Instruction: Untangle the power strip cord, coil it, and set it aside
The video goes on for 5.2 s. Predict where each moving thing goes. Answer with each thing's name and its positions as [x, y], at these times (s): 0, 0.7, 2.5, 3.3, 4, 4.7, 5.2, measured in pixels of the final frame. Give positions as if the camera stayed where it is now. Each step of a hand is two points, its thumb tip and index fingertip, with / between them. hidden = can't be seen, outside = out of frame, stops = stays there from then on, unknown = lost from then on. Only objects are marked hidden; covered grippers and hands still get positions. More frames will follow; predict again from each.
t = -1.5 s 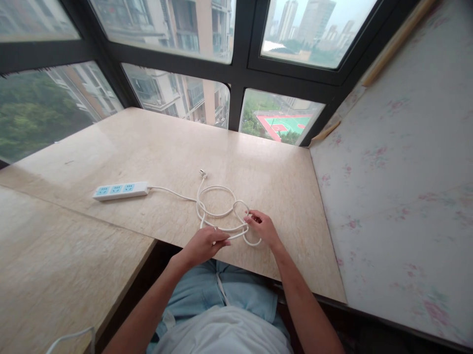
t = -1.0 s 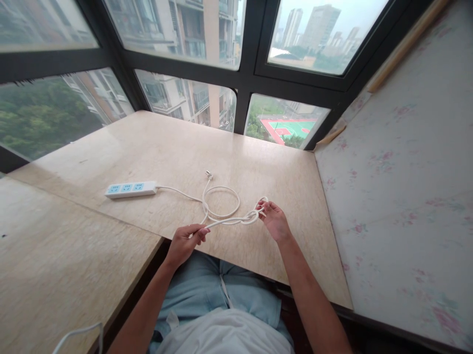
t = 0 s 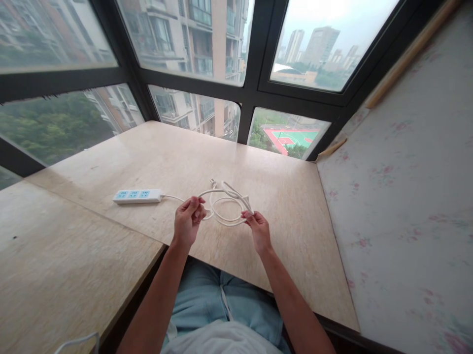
white power strip with cord: [138, 197] [160, 198] [164, 197] [166, 194] [165, 195] [165, 194] [167, 191]
left hand: [199, 197]/[205, 203] [160, 185]/[165, 192] [200, 187]/[204, 194] [207, 204]/[206, 201] [177, 199]/[167, 191] [183, 196]/[173, 194] [184, 197]/[174, 191]
right hand: [246, 214]/[243, 215] [304, 202]/[307, 210] [272, 204]/[268, 196] [252, 278]/[241, 267] [297, 240]/[292, 233] [269, 258]/[262, 242] [293, 268]/[284, 253]

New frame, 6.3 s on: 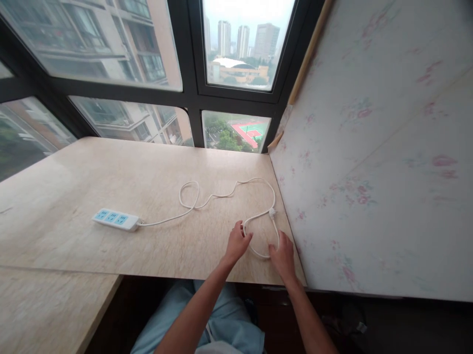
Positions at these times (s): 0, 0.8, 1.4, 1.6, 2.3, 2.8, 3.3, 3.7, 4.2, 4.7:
white power strip with cord: [117, 219] [118, 217] [119, 216] [120, 216] [121, 214] stops
left hand: [249, 233]/[244, 222] [239, 239]/[245, 234] [243, 242]/[246, 241] [250, 241]/[246, 245] [259, 240]/[252, 239] [255, 233]/[249, 238] [247, 228]/[248, 235] [254, 234]/[254, 240] [254, 226]/[257, 230] [255, 236]/[250, 232]
right hand: [272, 242]/[276, 229] [279, 241]/[274, 232] [266, 232]/[258, 235] [264, 231]/[256, 233] [269, 223]/[265, 214] [265, 239]/[267, 237] [254, 243]/[254, 236] [263, 246]/[261, 243] [266, 249]/[264, 245] [280, 242]/[278, 238]

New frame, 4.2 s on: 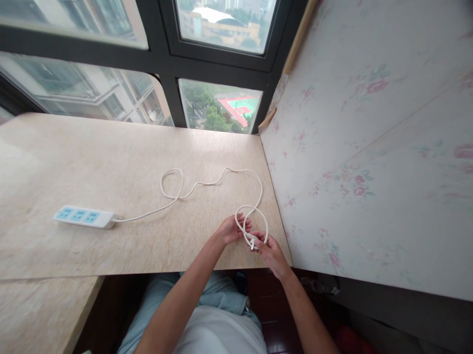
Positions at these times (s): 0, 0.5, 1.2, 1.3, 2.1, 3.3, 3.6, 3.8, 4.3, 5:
left hand: [244, 215]/[247, 219] [245, 227]/[239, 222] [237, 221]/[240, 225] [237, 220]/[239, 222] [222, 219]/[226, 229] [229, 218]/[232, 227] [222, 221]/[226, 235] [223, 224]/[227, 237] [235, 226]/[240, 230] [245, 218]/[242, 224]
right hand: [255, 240]/[253, 235] [270, 231]/[267, 226] [268, 232]/[264, 235] [264, 234]/[260, 236] [257, 243]/[254, 237] [261, 216]/[252, 218] [252, 226]/[250, 223] [251, 228]/[246, 227] [263, 225]/[257, 232] [262, 220]/[256, 231]

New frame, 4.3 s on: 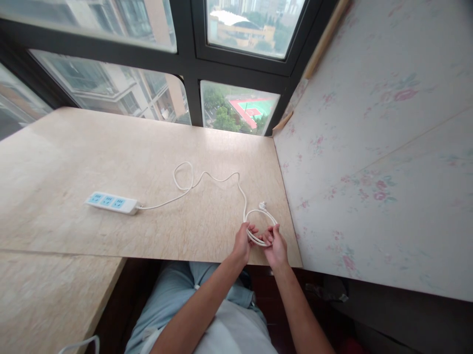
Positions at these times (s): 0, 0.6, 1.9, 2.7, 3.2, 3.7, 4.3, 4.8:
left hand: [247, 223]/[252, 227] [258, 215]/[254, 221] [249, 231]/[246, 238] [246, 214]/[247, 219] [254, 217]/[254, 221] [256, 219]/[255, 218] [201, 218]/[207, 213] [193, 204]/[198, 207]
right hand: [276, 223]/[269, 230] [274, 219]/[269, 228] [258, 221]/[253, 219] [264, 219]/[258, 219] [267, 224]/[265, 222] [289, 222]/[285, 224] [287, 218]/[283, 220] [295, 199]/[288, 205]

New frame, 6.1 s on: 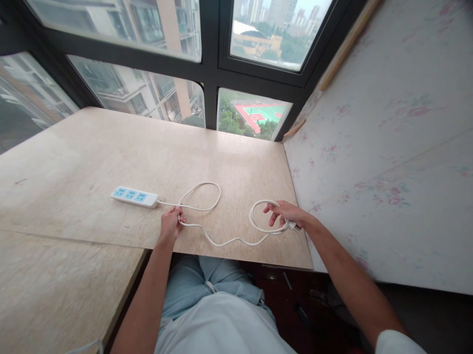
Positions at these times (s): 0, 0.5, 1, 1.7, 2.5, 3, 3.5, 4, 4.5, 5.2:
left hand: [181, 208]/[182, 206] [172, 214]/[169, 202] [204, 221]/[198, 214] [231, 222]/[231, 222] [225, 222]/[221, 230] [226, 214]/[220, 217] [252, 243]/[258, 236] [260, 245]/[257, 253] [253, 242]/[252, 242] [234, 228]/[233, 229]
right hand: [265, 204]/[266, 212] [272, 208]/[273, 215] [280, 198]/[278, 204] [286, 197]/[284, 202] [286, 201]/[283, 207] [282, 204]/[278, 209] [277, 204]/[273, 209] [282, 206]/[277, 210] [275, 218]/[273, 223] [284, 215]/[283, 220]

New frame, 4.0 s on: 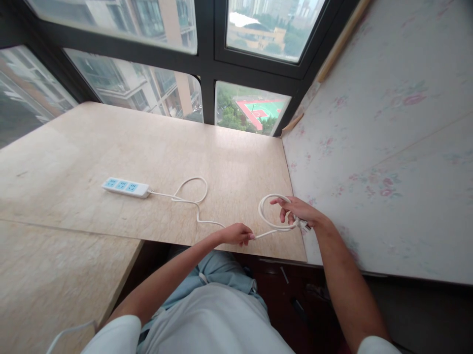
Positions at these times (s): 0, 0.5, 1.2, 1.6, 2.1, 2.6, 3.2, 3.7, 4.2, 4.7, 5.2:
white power strip with cord: [126, 187] [126, 187] [127, 187] [125, 186] [128, 188] [131, 189] [135, 188] stops
left hand: [254, 238]/[251, 245] [248, 235]/[247, 236] [229, 221]/[228, 223] [227, 213]/[228, 214] [267, 226]/[263, 211] [262, 210]/[257, 216] [246, 201]/[245, 205] [248, 206]/[250, 206] [247, 205]/[252, 207] [246, 202]/[250, 205] [255, 206]/[252, 206]
right hand: [276, 200]/[271, 204] [269, 211]/[268, 217] [279, 209]/[278, 214] [270, 211]/[272, 216] [258, 222]/[259, 224] [262, 211]/[263, 214] [277, 197]/[274, 198] [277, 219]/[286, 218] [281, 217]/[285, 214] [298, 215]/[299, 209] [294, 209]/[288, 204]

